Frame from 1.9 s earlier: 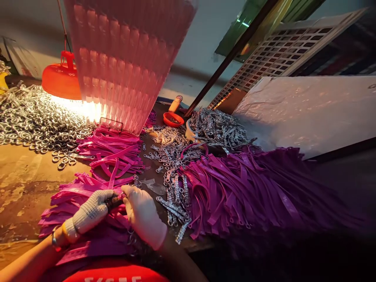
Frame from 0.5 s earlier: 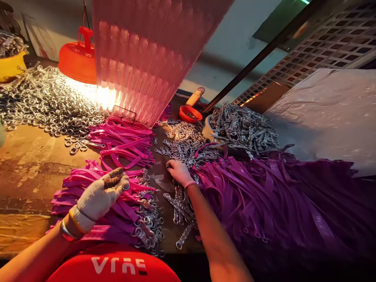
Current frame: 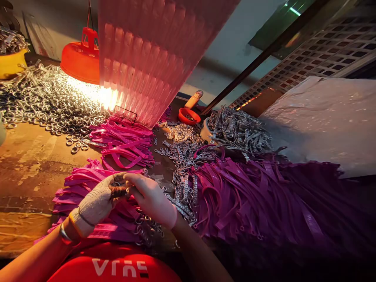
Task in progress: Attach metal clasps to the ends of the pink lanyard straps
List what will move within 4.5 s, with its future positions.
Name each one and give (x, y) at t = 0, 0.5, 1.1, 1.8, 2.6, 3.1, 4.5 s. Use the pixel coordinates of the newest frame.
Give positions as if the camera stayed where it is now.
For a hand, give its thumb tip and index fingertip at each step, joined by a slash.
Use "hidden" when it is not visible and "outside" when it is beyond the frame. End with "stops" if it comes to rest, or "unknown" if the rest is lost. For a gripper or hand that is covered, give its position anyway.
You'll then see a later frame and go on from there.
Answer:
silver metal clasp: (127, 190) (127, 190) (117, 180) hidden hidden hidden hidden
pink lanyard strap: hidden (120, 212) (115, 198) (106, 196) hidden hidden hidden
left hand: (131, 189)/(132, 178) (127, 193)/(122, 203) (112, 180)/(117, 184) unknown
right hand: (131, 188)/(122, 179) (131, 192)/(126, 180) (121, 181)/(121, 186) (108, 200)/(112, 204) (127, 200)/(125, 197) (132, 200)/(128, 193) (171, 159)/(171, 158)

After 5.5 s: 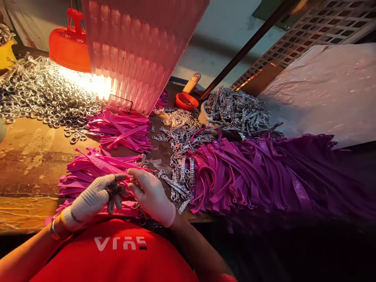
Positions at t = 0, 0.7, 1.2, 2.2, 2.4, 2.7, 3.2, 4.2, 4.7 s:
silver metal clasp: hidden hidden (165, 161) (144, 163) (137, 171) (132, 178) (129, 191) (134, 199) (147, 176)
pink lanyard strap: hidden hidden hidden (134, 161) (128, 171) (124, 185) (114, 185) (94, 176) (132, 173)
left hand: (122, 191)/(129, 179) (128, 180)/(127, 169) unknown
right hand: (131, 183)/(126, 173) (131, 184)/(128, 183) (162, 163)/(157, 165) (150, 170)/(143, 160) (142, 175)/(134, 166) (139, 183)/(134, 176) (134, 190)/(130, 185) (130, 201)/(137, 200) (143, 180)/(143, 174)

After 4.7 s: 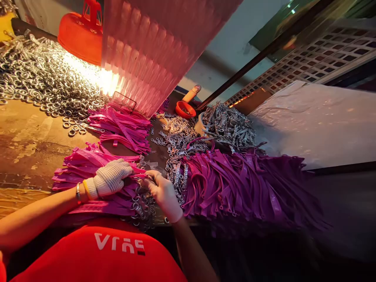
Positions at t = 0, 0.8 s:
pink lanyard strap: (133, 172) (133, 184)
right hand: (144, 180)/(143, 175) (134, 192)/(132, 178)

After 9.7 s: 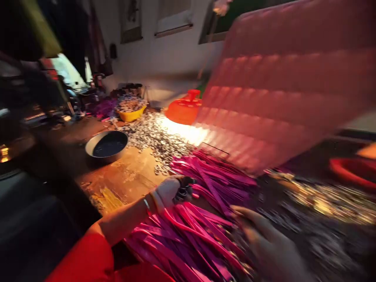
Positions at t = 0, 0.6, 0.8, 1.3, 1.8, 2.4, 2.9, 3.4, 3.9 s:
silver metal clasp: (183, 190) (196, 227) (183, 223) (182, 225) (197, 235) (202, 203) hidden hidden hidden
pink lanyard strap: hidden hidden hidden hidden hidden hidden hidden (222, 190) (239, 217)
left hand: (180, 177)/(184, 179) (207, 220)/(207, 223) (202, 210)/(196, 216) (204, 213)/(198, 218) (218, 226)/(206, 229) (218, 192)/(222, 195) (241, 192)/(240, 196) (229, 199)/(231, 202) (222, 215)/(206, 220)
right hand: (222, 209)/(218, 205) (210, 214)/(209, 206) (216, 215)/(214, 208) (217, 219)/(212, 206) (218, 228)/(212, 230) (255, 221)/(242, 220) (231, 210)/(229, 212) (227, 227)/(224, 229) (228, 229)/(221, 222)

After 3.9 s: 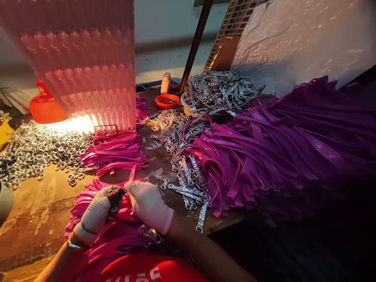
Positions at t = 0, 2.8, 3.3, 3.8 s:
left hand: (121, 189)/(118, 201) (102, 237)/(118, 227) unknown
right hand: (130, 193)/(126, 192) (175, 159)/(175, 159) (167, 165)/(166, 163) (136, 229)/(131, 230)

